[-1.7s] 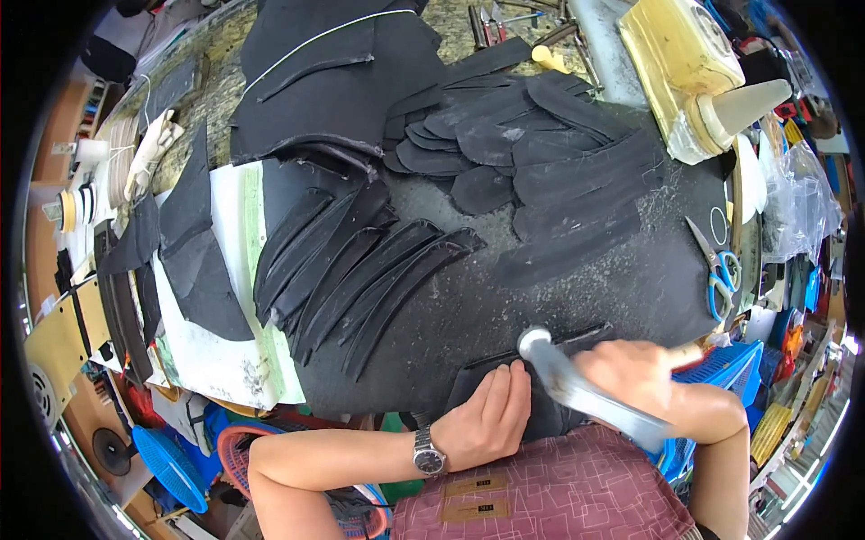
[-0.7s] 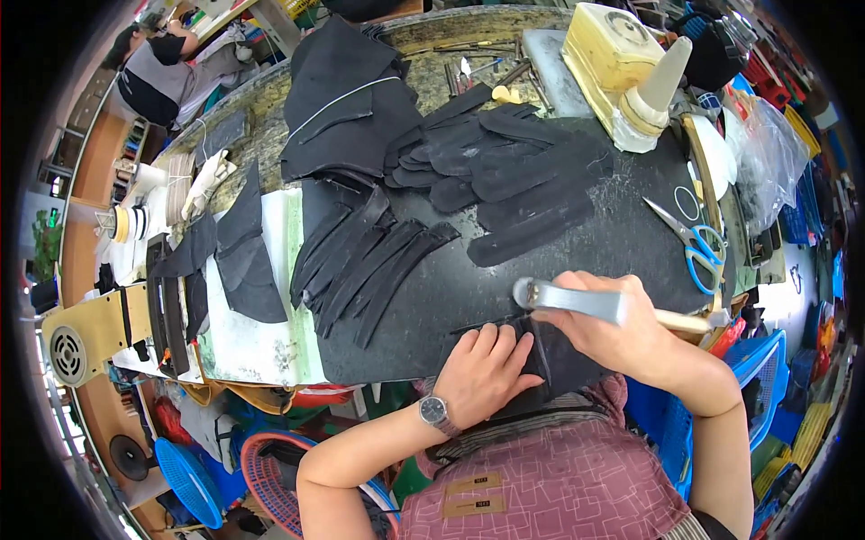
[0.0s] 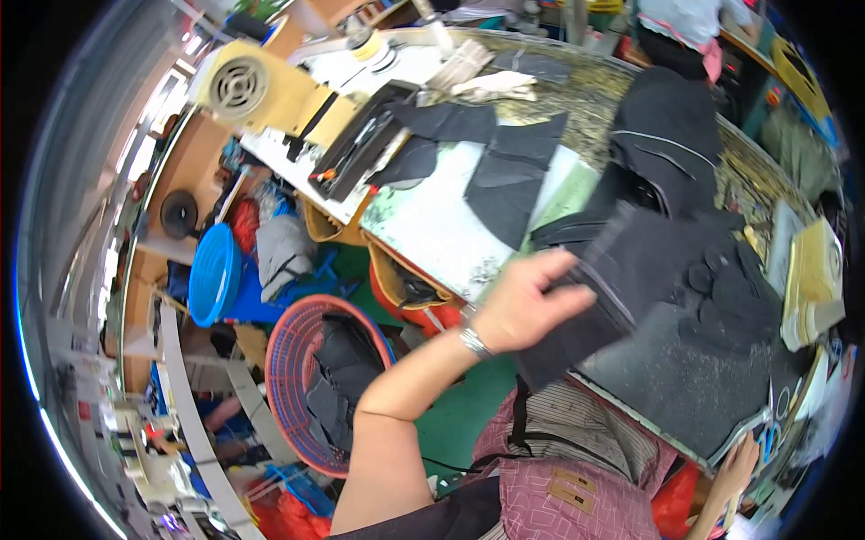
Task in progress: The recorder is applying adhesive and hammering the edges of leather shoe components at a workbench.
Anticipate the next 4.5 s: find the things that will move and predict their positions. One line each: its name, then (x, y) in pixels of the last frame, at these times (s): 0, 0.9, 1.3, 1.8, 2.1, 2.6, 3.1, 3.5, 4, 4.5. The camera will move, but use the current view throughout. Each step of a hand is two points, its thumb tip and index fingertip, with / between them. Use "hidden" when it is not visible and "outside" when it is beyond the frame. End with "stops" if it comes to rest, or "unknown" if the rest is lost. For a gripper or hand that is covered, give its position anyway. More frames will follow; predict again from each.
black seamed leather panel: (608, 290) (438, 330) (443, 217) (460, 208) stops
black seamed leather panel: (446, 121) (453, 121) (550, 96) (673, 404) (669, 420) (664, 418) (682, 423) (693, 400) (682, 407) (685, 410)
left hand: (584, 309)/(585, 284) (372, 356)/(376, 335) (402, 202)/(386, 178) (674, 388)/(684, 363) (668, 397)/(669, 390) (671, 384)/(665, 377) (695, 383)/(686, 379) (727, 335)/(699, 368) (689, 380)/(699, 369) (682, 378)/(701, 372)
right hand: (739, 449)/(753, 432) (496, 123)/(510, 111) (602, 110)/(591, 82) (705, 423)/(711, 405) (739, 444)/(755, 427) (726, 451)/(750, 425) (777, 401)/(790, 384) (790, 386)/(798, 370) (824, 301)/(837, 273) (833, 282)/(833, 284)

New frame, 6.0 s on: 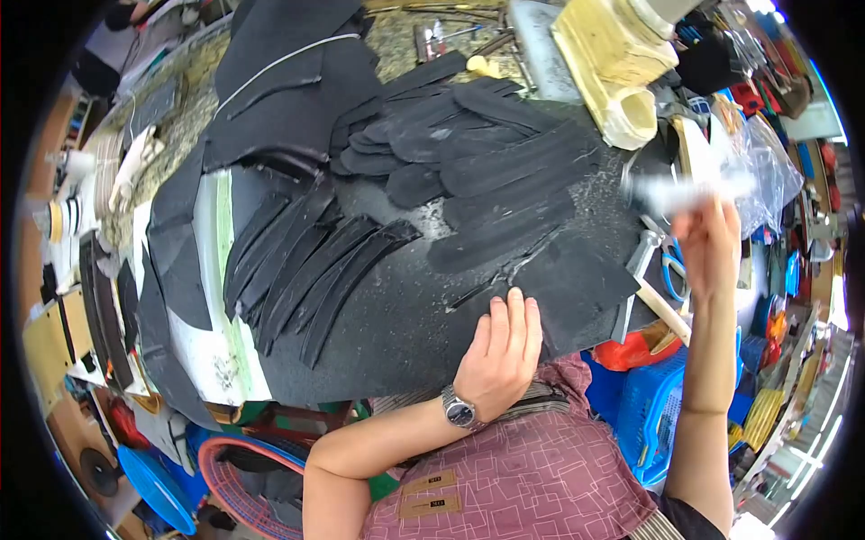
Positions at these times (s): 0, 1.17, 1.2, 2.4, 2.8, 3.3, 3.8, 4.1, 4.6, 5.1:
black seamed leather panel: (547, 300) (530, 305) (531, 302) (527, 301) (522, 294) (521, 294) (537, 290) (537, 290) (528, 304) (563, 306)
cone-shaped glue pot lid: (669, 8) (669, 8) (669, 8) (669, 8) (669, 8) outside (688, 99) (658, 90) (669, 97) (669, 97)
translucent glue brush: (683, 192) (568, 302) (568, 304) (557, 252) (685, 96) (663, 99) hidden hidden hidden hidden
left hand: (527, 334)/(525, 304) (533, 349)/(528, 312) (533, 350)/(527, 314) (554, 361)/(553, 324) (525, 378)/(543, 349) (535, 339)/(562, 291) (623, 80)/(624, 24) (617, 67)/(602, 3) (224, 222)/(198, 200) (145, 317)/(137, 317)
right hand: (707, 203)/(681, 201) (545, 321)/(562, 301) (543, 320)/(563, 300) (550, 273)/(577, 266) (676, 105)/(677, 110) outside (643, 108)/(651, 94) (632, 90)/(638, 75) (577, 294)/(569, 235) (643, 272)/(615, 215)

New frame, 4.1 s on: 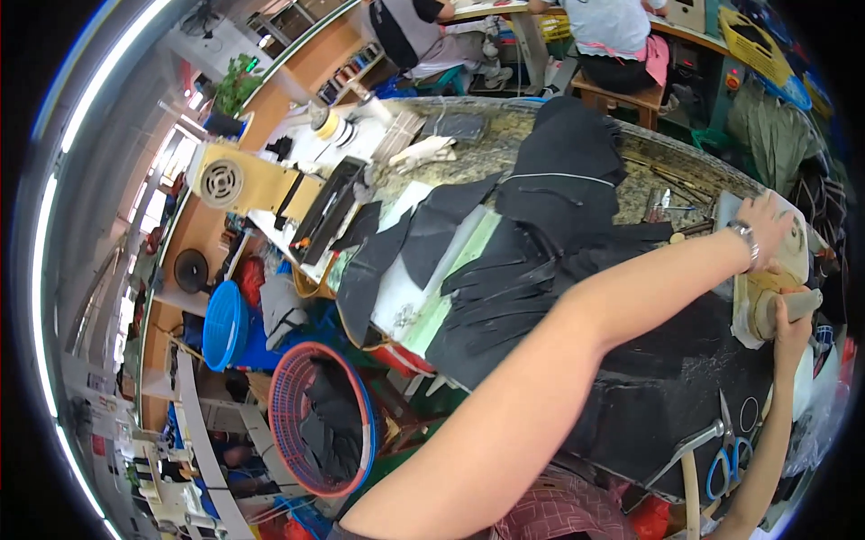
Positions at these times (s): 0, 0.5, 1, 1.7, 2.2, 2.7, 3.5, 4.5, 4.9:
black seamed leather panel: (365, 277) (365, 277) (365, 277) (366, 292) (358, 255) (483, 194) (259, 408) (325, 431) (277, 440)
black seamed leather panel: (624, 425) (615, 424) (631, 431) (395, 231) (426, 203) (539, 153) (428, 221) (415, 331) (394, 394)
black seamed leather panel: (439, 227) (439, 227) (439, 227) hidden hidden (481, 207) (270, 416) (329, 445) hidden
left hand: (772, 280)/(782, 215) (475, 238)/(467, 211) (375, 242)/(364, 236) (330, 280)/(352, 277) (354, 245)/(356, 234) (467, 208)/(455, 202) (251, 413)/(243, 411) (295, 406)/(294, 395) (269, 417)/(283, 395)
right hand: (781, 305)/(792, 293) (647, 442)/(669, 392) (691, 440)/(699, 388) (394, 200)/(389, 195) (442, 135)/(432, 125) (566, 105)/(552, 81) (452, 146)/(447, 140) (391, 303)/(396, 294) (326, 375)/(324, 369)

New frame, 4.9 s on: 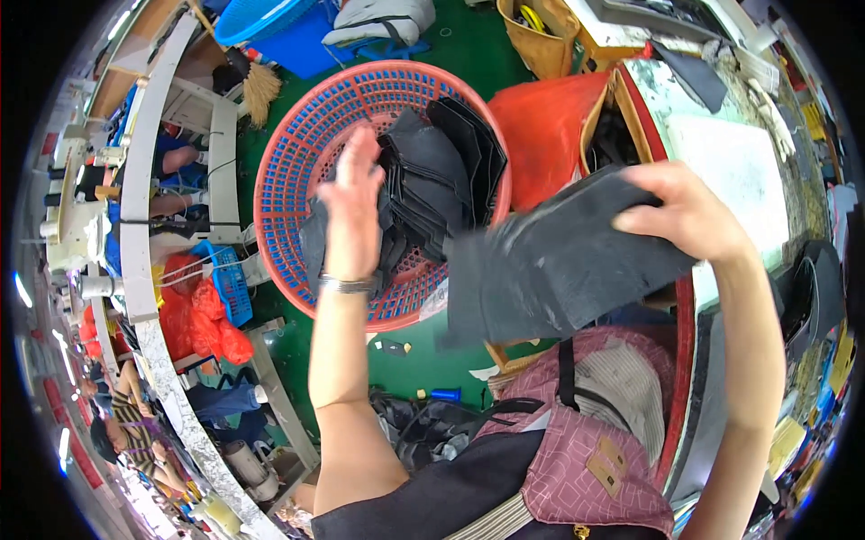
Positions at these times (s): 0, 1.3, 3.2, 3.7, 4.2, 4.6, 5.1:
black seamed leather panel: (561, 263) (347, 210) (347, 210) hidden hidden hidden hidden
left hand: (344, 182)/(378, 139) outside/(743, 517) (763, 461)/(780, 420) (707, 494)/(725, 491) (715, 502)/(743, 485) unknown
right hand: (619, 226)/(603, 202) (723, 508)/(738, 484) (769, 453)/(772, 416) (738, 481)/(723, 464) (709, 506)/(721, 474) (723, 522)/(732, 500) (686, 517)/(691, 506)

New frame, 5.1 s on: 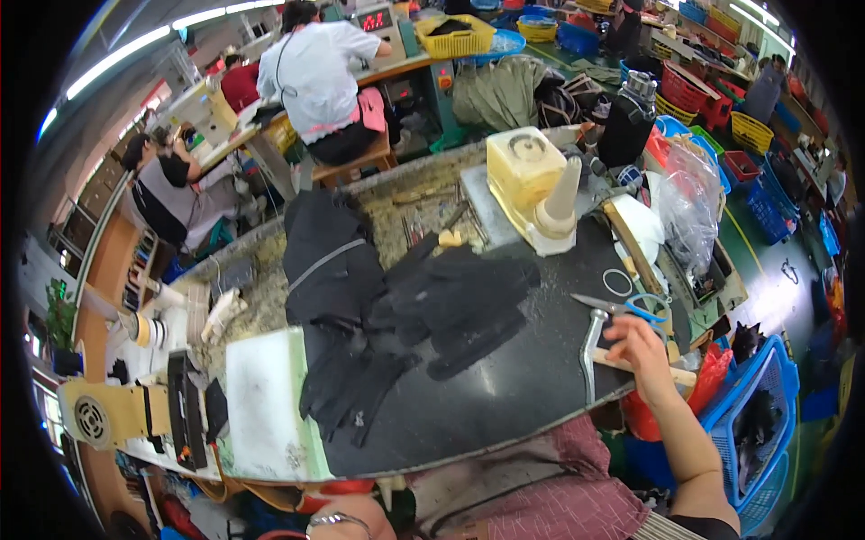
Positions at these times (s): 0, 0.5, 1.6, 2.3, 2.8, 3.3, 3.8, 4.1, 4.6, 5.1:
metal hammer with wooden handle: (595, 355) (585, 329) (563, 353) hidden hidden hidden hidden hidden hidden hidden
tied bundle of black leather pieces: (328, 261) (328, 261) (328, 261) (355, 228) (352, 231) (302, 235) (224, 518) outside outside outside
black leather strip: (477, 348) (495, 337) (499, 409) hidden hidden hidden hidden hidden hidden hidden
left hand: outside (485, 359)/(480, 346) (280, 299)/(284, 305) (310, 249)/(323, 247) (311, 232)/(313, 242) (242, 256)/(248, 250) outside/(214, 531) outside outside outside
right hand: (624, 334)/(612, 324) (602, 345)/(596, 322) (595, 365)/(581, 345) (375, 178)/(375, 178) (372, 165)/(373, 173) (303, 167)/(298, 178) (159, 499)/(164, 483) outside outside (379, 531)/(368, 538)

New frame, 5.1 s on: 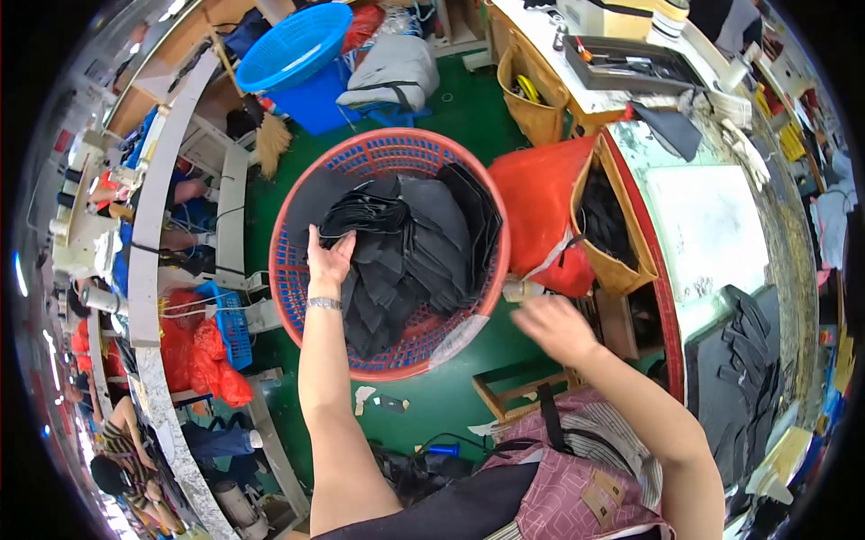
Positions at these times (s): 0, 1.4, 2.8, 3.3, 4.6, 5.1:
metal hammer with wooden handle: hidden (701, 503) outside (690, 529) (695, 498) (701, 486)
black leather strip: hidden (674, 468) (644, 497) (644, 494) (654, 463) (651, 455)
left hand: (312, 225)/(337, 227) (700, 473)/(713, 469) (684, 490)/(691, 494) (682, 486)/(691, 489) (687, 450)/(693, 441) (682, 437)/(693, 434)
right hand: (537, 329)/(522, 313) (690, 522)/(708, 511) (680, 539)/(697, 525) (686, 529)/(699, 517) (693, 500)/(705, 485) (698, 486)/(710, 472)

